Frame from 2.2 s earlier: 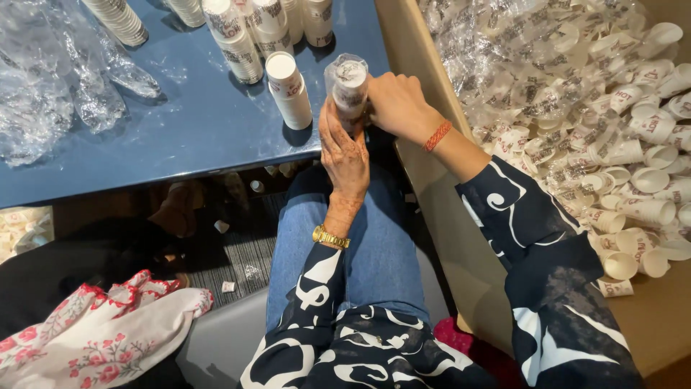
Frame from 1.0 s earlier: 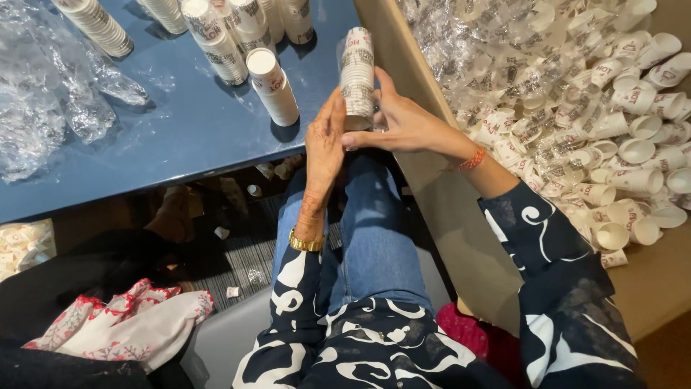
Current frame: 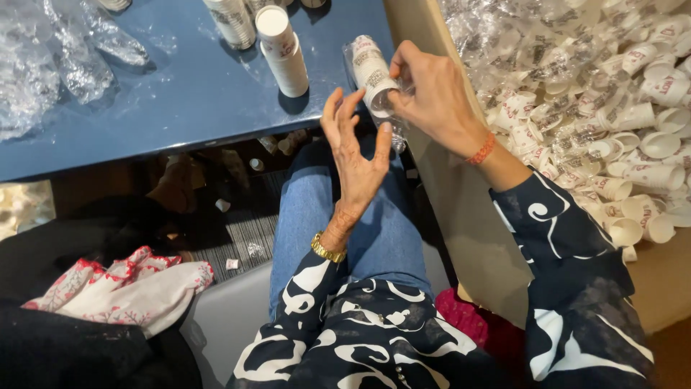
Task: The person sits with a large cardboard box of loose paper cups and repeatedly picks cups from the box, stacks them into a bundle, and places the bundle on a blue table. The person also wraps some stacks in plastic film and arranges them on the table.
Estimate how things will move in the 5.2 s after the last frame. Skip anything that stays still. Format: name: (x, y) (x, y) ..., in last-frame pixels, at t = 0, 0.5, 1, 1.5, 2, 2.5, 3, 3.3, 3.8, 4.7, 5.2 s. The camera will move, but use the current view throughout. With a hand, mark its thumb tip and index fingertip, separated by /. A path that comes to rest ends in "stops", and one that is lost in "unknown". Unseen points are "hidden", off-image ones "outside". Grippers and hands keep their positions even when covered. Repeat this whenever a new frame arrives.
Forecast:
plastic-wrapped stack of paper cups: (373, 76) (376, 81) (367, 76) (360, 80) (367, 80) (368, 91) (345, 76) (191, 40) (212, 6) (205, 0) (205, 0)
stack of white paper cups: (283, 52) (283, 52) (283, 52) (283, 52) (283, 52) (283, 52) (283, 52) (283, 52) (283, 52) (350, 52) (353, 52)
left hand: (373, 121)/(353, 94) (374, 127)/(374, 85) (357, 116)/(361, 85) (349, 120)/(351, 87) (364, 127)/(364, 92) (352, 126)/(352, 99) (334, 110)/(343, 94) (279, 94)/(212, 61) (253, 39)/(208, 17) (381, 69)/(349, 49) (369, 77)/(335, 49)
right hand: (388, 89)/(399, 69) (380, 99)/(393, 80) (358, 125)/(377, 101) (351, 121)/(370, 99) (376, 110)/(380, 82) (362, 123)/(367, 96) (362, 116)/(362, 102) (336, 131)/(368, 58) (363, 111)/(368, 52) (508, 58)/(547, 8) (605, 21)/(603, 25)

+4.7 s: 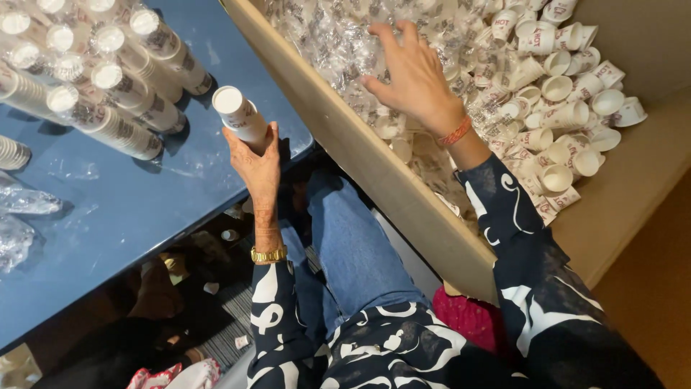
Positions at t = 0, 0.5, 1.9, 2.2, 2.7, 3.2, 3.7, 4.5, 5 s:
stack of white paper cups: (243, 118) (251, 113) (251, 113) (251, 113) (251, 113) (245, 107) (244, 104) (253, 110) (270, 98)
clear plastic sleeve: hidden (364, 47) (229, 92) (209, 77) (226, 87) (234, 100) (236, 101) (242, 108) (263, 102)
left hand: (272, 124)/(237, 119) (260, 138)/(222, 126) (193, 103)/(199, 97) (206, 111)/(212, 117) (214, 119)/(221, 129) (233, 139)/(219, 134) (256, 110)/(202, 96) (252, 122)/(243, 114) (275, 141)/(274, 150)
right hand: (369, 76)/(376, 27) (411, 29)/(413, 31) (226, 79)/(225, 63) (240, 89)/(240, 92) (266, 112)/(254, 82) (282, 124)/(276, 105) (273, 124)/(275, 116) (277, 174)/(241, 82) (281, 122)/(274, 66)

